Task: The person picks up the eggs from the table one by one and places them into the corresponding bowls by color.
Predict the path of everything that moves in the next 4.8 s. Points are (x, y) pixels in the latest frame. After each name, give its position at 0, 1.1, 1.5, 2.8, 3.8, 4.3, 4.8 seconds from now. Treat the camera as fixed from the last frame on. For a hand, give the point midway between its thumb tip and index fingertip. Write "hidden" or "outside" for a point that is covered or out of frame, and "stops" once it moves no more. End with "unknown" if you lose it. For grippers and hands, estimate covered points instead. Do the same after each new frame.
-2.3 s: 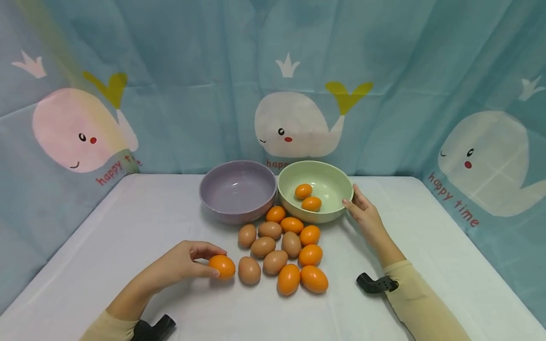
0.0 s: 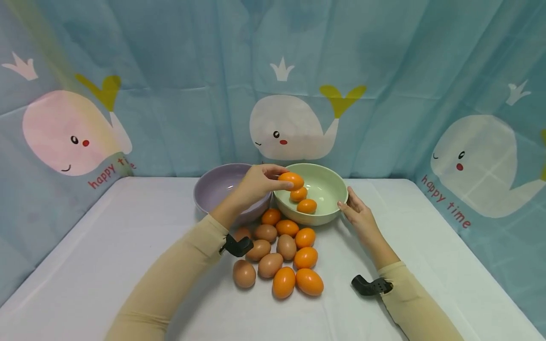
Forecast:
orange egg: (291, 181) (318, 175) (323, 180) (317, 197) stops
left hand: (287, 179) (315, 173) (321, 178) (314, 195) (304, 188) (288, 188) (269, 204)

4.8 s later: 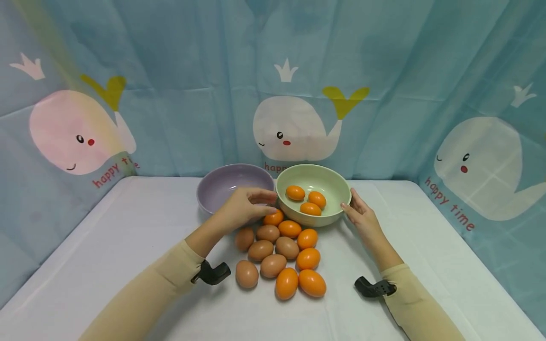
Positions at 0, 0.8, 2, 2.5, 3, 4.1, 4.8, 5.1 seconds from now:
left hand: (272, 204) (246, 229) (239, 255) (239, 262) (242, 268) (244, 277) stops

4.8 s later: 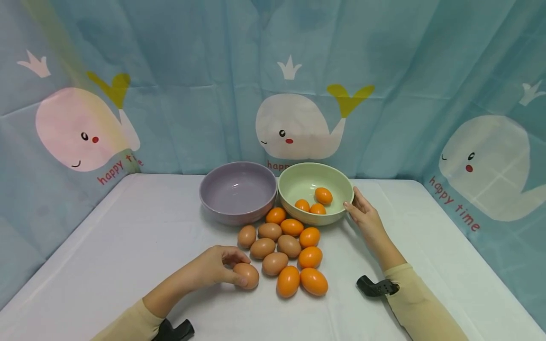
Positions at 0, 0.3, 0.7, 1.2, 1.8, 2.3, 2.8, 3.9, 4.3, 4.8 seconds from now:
brown egg: (246, 276) (246, 275) (240, 254) (242, 202) (245, 186) (247, 184) (248, 187) (247, 193) (246, 193) (241, 198)
left hand: (244, 276) (243, 275) (236, 252) (237, 201) (240, 184) (242, 180) (244, 186) (243, 193) (241, 193) (236, 189)

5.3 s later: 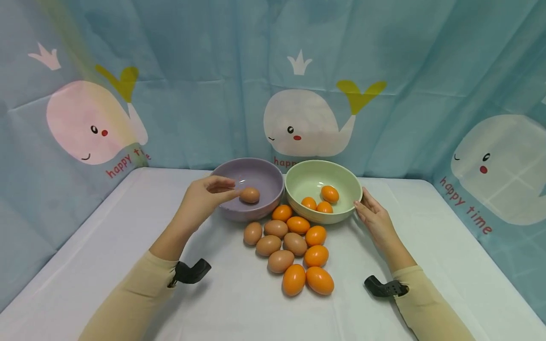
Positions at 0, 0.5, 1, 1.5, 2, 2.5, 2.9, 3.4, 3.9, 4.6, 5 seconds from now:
brown egg: (253, 233) (253, 233) (253, 233) (253, 233) (253, 233) (253, 233) (253, 234) (249, 232) (245, 218) (248, 190) (249, 179)
left hand: (231, 187) (225, 208) (230, 220) (237, 228) (239, 234) (244, 234) (247, 232) (243, 231) (238, 214) (241, 187) (242, 177)

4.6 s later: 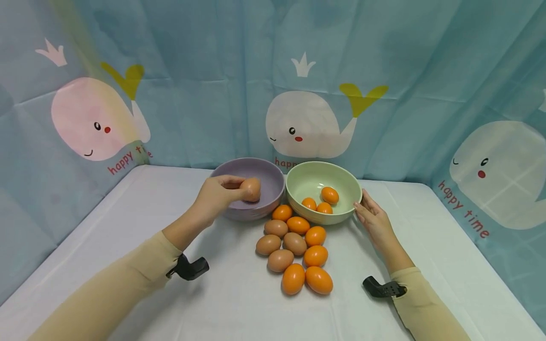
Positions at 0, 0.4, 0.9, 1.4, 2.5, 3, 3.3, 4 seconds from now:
brown egg: (250, 189) (251, 179) (253, 171) (253, 172) (252, 181) (251, 184) (251, 184) (253, 189)
left hand: (243, 186) (244, 176) (246, 168) (246, 169) (244, 178) (245, 182) (245, 183) (248, 177)

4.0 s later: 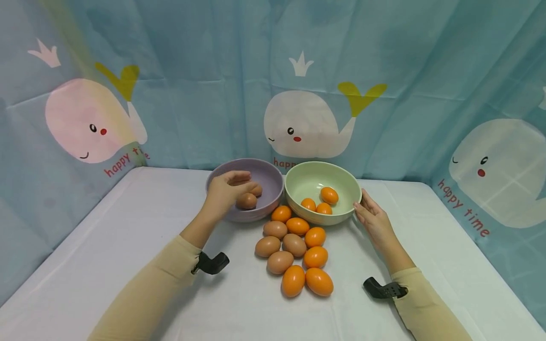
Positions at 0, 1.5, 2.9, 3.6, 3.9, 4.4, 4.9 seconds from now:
brown egg: (268, 247) (268, 247) (268, 245) (266, 234) (263, 218) (260, 200) (257, 188)
left hand: (247, 178) (257, 234) (262, 246) (259, 234) (257, 218) (254, 198) (250, 186)

